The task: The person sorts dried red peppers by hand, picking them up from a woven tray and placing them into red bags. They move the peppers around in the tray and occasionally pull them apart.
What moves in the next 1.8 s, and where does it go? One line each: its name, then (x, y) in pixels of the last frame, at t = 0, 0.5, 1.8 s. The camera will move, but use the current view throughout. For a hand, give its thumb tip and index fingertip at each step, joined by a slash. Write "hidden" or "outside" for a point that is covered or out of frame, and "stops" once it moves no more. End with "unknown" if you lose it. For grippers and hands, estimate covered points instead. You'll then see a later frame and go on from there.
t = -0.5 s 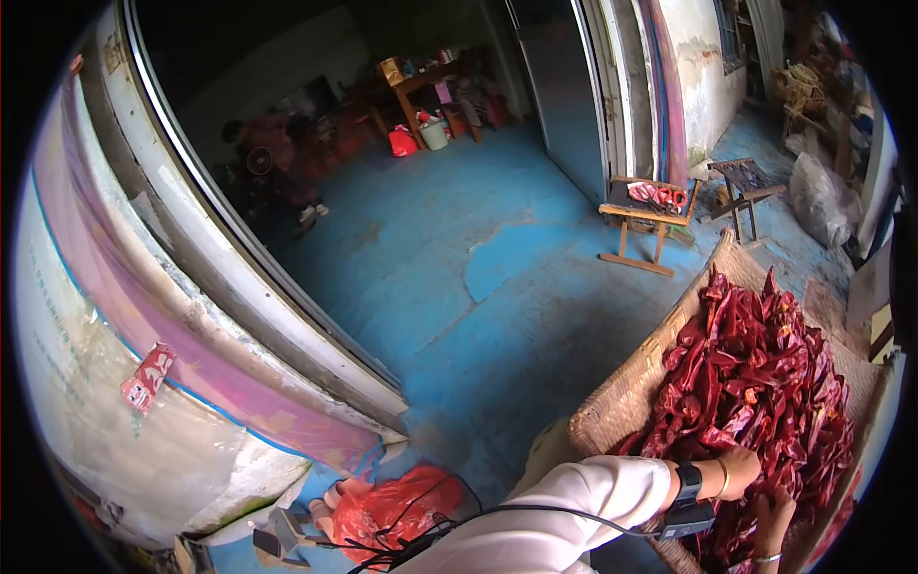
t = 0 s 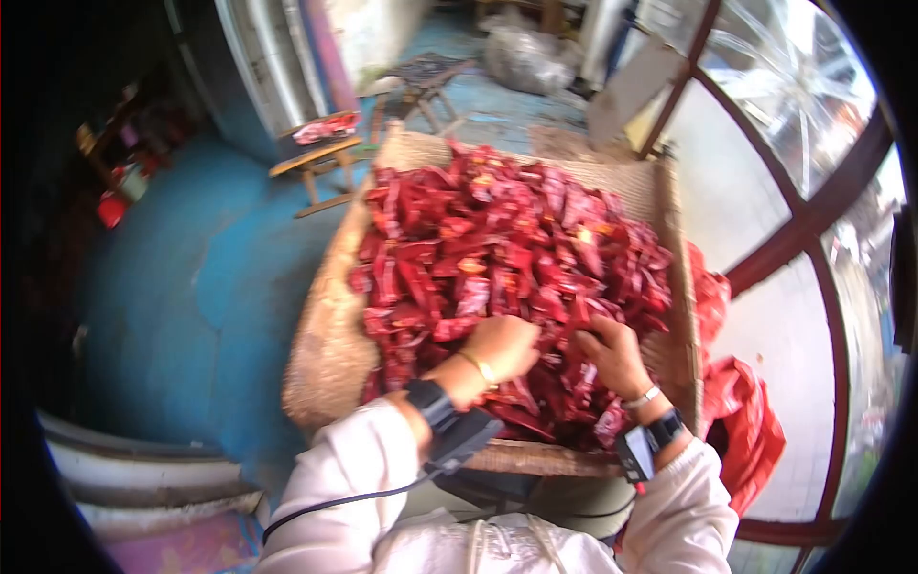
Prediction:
long dried red pepper: (579, 319) (629, 305) hidden
handful of dried red peppers: (538, 390) (538, 390) (522, 410)
left hand: (534, 351)/(522, 344) (535, 354)/(529, 337) (529, 400)/(525, 383)
right hand: (578, 338)/(580, 338) (626, 330)/(622, 323) (526, 448)/(539, 424)

